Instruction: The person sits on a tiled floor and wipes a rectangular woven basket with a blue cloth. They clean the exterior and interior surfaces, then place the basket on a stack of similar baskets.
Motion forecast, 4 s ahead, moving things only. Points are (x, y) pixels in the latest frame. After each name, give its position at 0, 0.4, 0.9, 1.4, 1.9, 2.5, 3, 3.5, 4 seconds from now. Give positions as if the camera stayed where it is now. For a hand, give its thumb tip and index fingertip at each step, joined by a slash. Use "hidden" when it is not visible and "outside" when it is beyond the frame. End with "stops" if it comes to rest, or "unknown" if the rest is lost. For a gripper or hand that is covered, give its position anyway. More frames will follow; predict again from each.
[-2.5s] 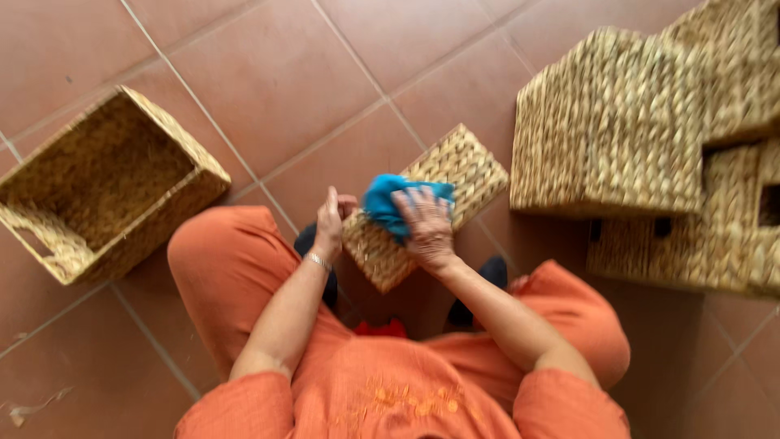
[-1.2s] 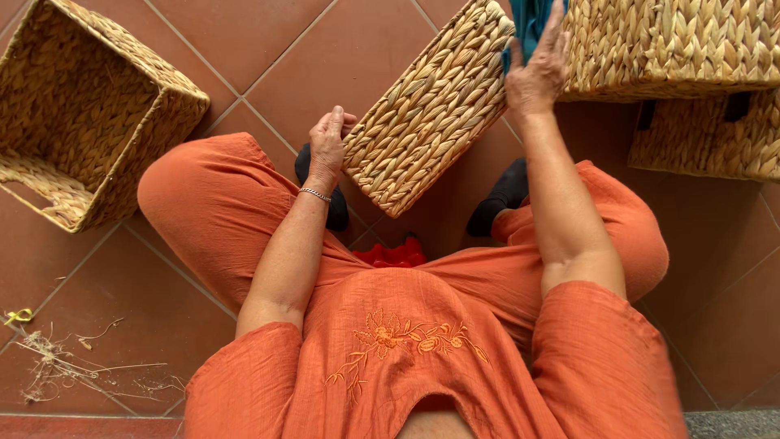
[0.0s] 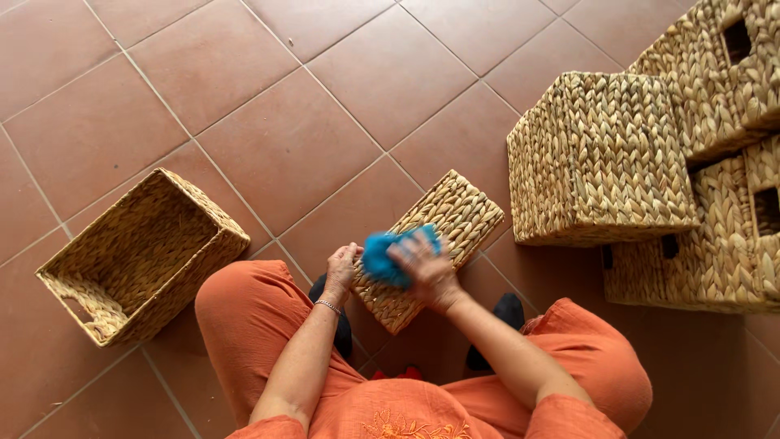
blue cloth: (392, 255) (507, 195) (527, 165) (410, 279) (446, 170) (455, 173) (401, 276) (418, 234) (463, 164)
rectangular woven basket: (429, 250) (423, 255) (448, 212) (441, 235) (432, 244) (437, 241) (444, 223) (437, 232) (441, 240)
left hand: (356, 232)/(366, 242) (391, 230)/(390, 229) (412, 222)/(414, 236) (392, 212)/(408, 219) (399, 227)/(409, 233) (398, 232)/(410, 247) (377, 218)/(404, 242) (374, 215)/(400, 236) (401, 222)/(413, 235)
right hand: (404, 275)/(391, 245) (496, 188)/(522, 171) (512, 186)/(551, 154) (436, 308)/(424, 259) (459, 187)/(464, 155) (465, 200)/(473, 167) (421, 296)/(412, 261) (444, 253)/(428, 222) (469, 180)/(480, 147)

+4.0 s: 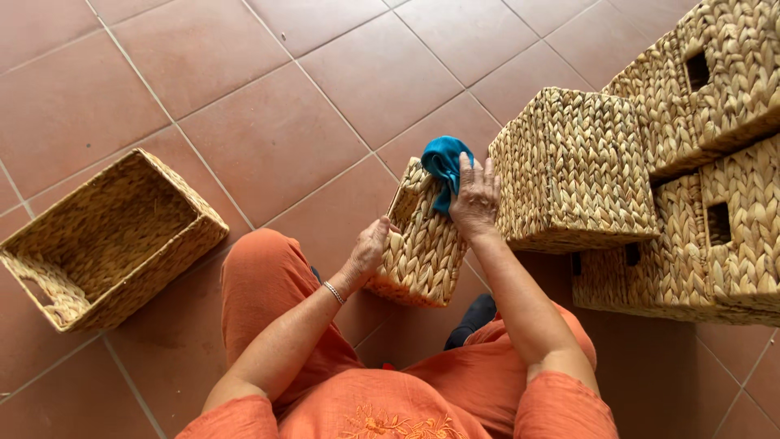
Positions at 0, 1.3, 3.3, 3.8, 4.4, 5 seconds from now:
blue cloth: (446, 166) (409, 254) (632, 290) (629, 269) (623, 243) (566, 197)
rectangular woven basket: (422, 238) (421, 237) (628, 226) (620, 215) (627, 137) (627, 137)
left hand: (384, 217)/(395, 232) (369, 237)/(384, 245) (575, 140)/(550, 120) (570, 148)/(559, 142) (366, 184)/(362, 176) (200, 197)/(157, 193)
right hand: (451, 182)/(463, 151) (424, 270)/(417, 245) (652, 286)/(655, 274) (638, 264)/(647, 258) (646, 231)/(627, 224) (563, 189)/(558, 191)

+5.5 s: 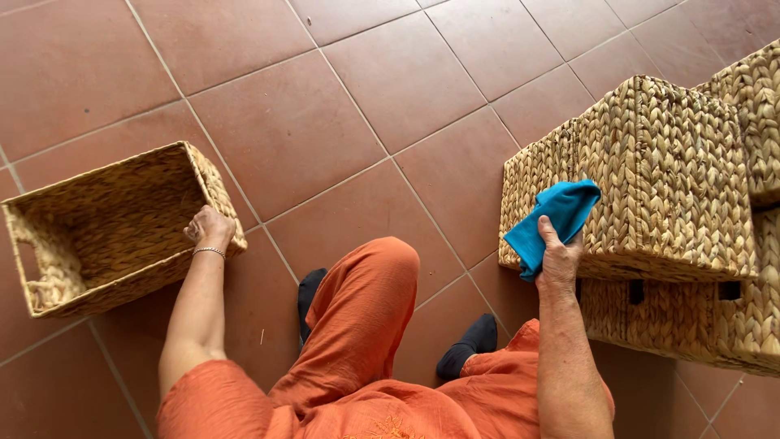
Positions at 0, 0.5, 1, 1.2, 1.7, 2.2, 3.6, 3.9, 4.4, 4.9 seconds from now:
blue cloth: (552, 219) (547, 213) (465, 229) (400, 255) (405, 234) (480, 209) (476, 227) (393, 322) stops
rectangular woven basket: (122, 229) (296, 96) (413, 231) (415, 235) (418, 236) (427, 254) (422, 262) (428, 246) (416, 254) (414, 266)
left hand: (233, 217)/(214, 212) (276, 124)/(279, 120) (383, 219)/(387, 235) (384, 229)/(387, 232) (362, 213)/(377, 237) (390, 249)/(397, 266) (389, 254)/(394, 271) (379, 243)/(390, 260) (414, 243)/(413, 227) (407, 250)/(400, 236)
right hand: (543, 219)/(563, 205) (536, 215)/(556, 199) (460, 257)/(482, 224) (412, 277)/(415, 241) (414, 260)/(421, 236) (487, 208)/(498, 195) (485, 223)/(487, 204) (411, 337)/(401, 312) (411, 347)/(393, 322) (409, 351)/(393, 323)

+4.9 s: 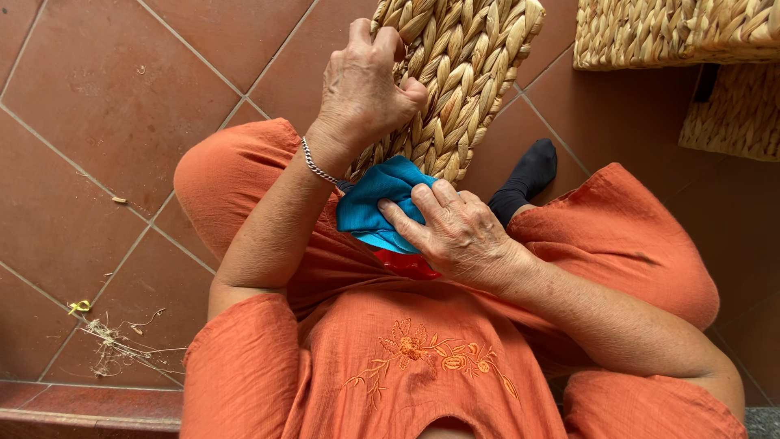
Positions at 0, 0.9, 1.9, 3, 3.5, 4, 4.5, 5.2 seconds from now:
blue cloth: (383, 205) (401, 140) (462, 42) (562, 22) (430, 144) (476, 81) (533, 47) (457, 207)
rectangular woven basket: (448, 83) (443, 71) (419, 117) (466, 100) (494, 96) (490, 110) (477, 121) (483, 136)
left hand: (403, 77)/(389, 56) (379, 9)/(399, 27) (381, 56)/(388, 70) (388, 113)/(399, 126) (411, 152)/(419, 156) (422, 145)/(429, 155) (431, 144)/(445, 156) (441, 143)/(449, 157)
right hand: (412, 227)/(383, 201) (423, 163)/(413, 136) (473, 57)/(474, 21) (562, 20)/outside (461, 175)/(433, 150) (483, 112)/(483, 85) (535, 42)/(553, 16) (468, 229)/(463, 205)

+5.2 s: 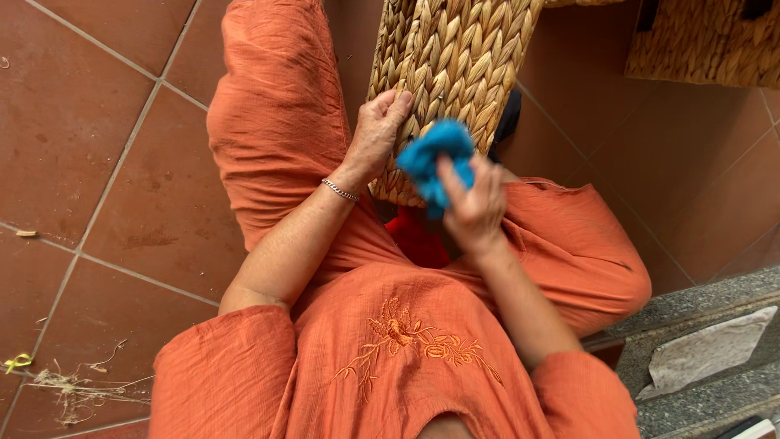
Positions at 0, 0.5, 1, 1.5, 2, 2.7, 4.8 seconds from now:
blue cloth: (435, 161) (437, 105) (458, 37) (418, 167) (418, 106) (402, 186) hidden
rectangular woven basket: (448, 83) (439, 87) (426, 97) (431, 74) (400, 52) (400, 67) (428, 120)
left hand: (407, 96)/(415, 110) (393, 74)/(411, 73) (391, 65)/(410, 72) (385, 56)/(396, 61) (352, 63)/(362, 61) (352, 87)/(369, 88) (384, 95)/(404, 101)
right hand: (447, 181)/(442, 159) (453, 131)/(447, 104) (502, 19)/outside (437, 194)/(423, 165) (430, 131)/(427, 100) (405, 212)/(405, 189) unknown

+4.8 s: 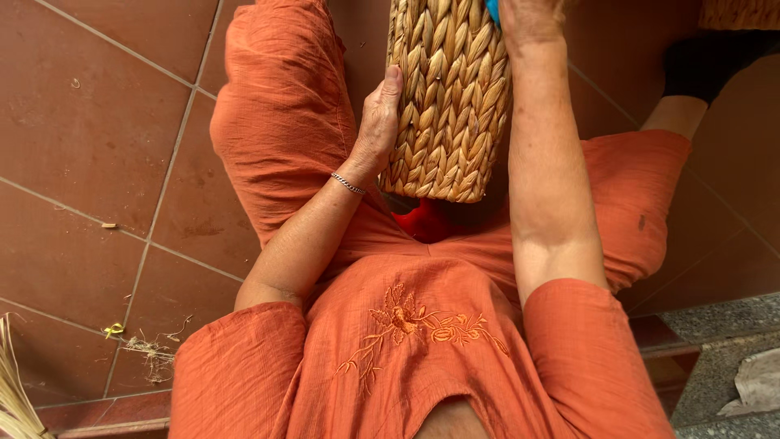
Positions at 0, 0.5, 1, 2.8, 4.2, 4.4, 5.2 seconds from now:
blue cloth: hidden (467, 171) (449, 55) (499, 36) outside outside outside
rectangular woven basket: (446, 95) (438, 103) (416, 109) (418, 97) (469, 88) (463, 93) (483, 63)
left hand: (392, 70)/(421, 75) (380, 75)/(408, 84) (365, 77)/(386, 70) outside (409, 111)/(431, 111) (395, 109)/(428, 113) (403, 84)/(445, 89)

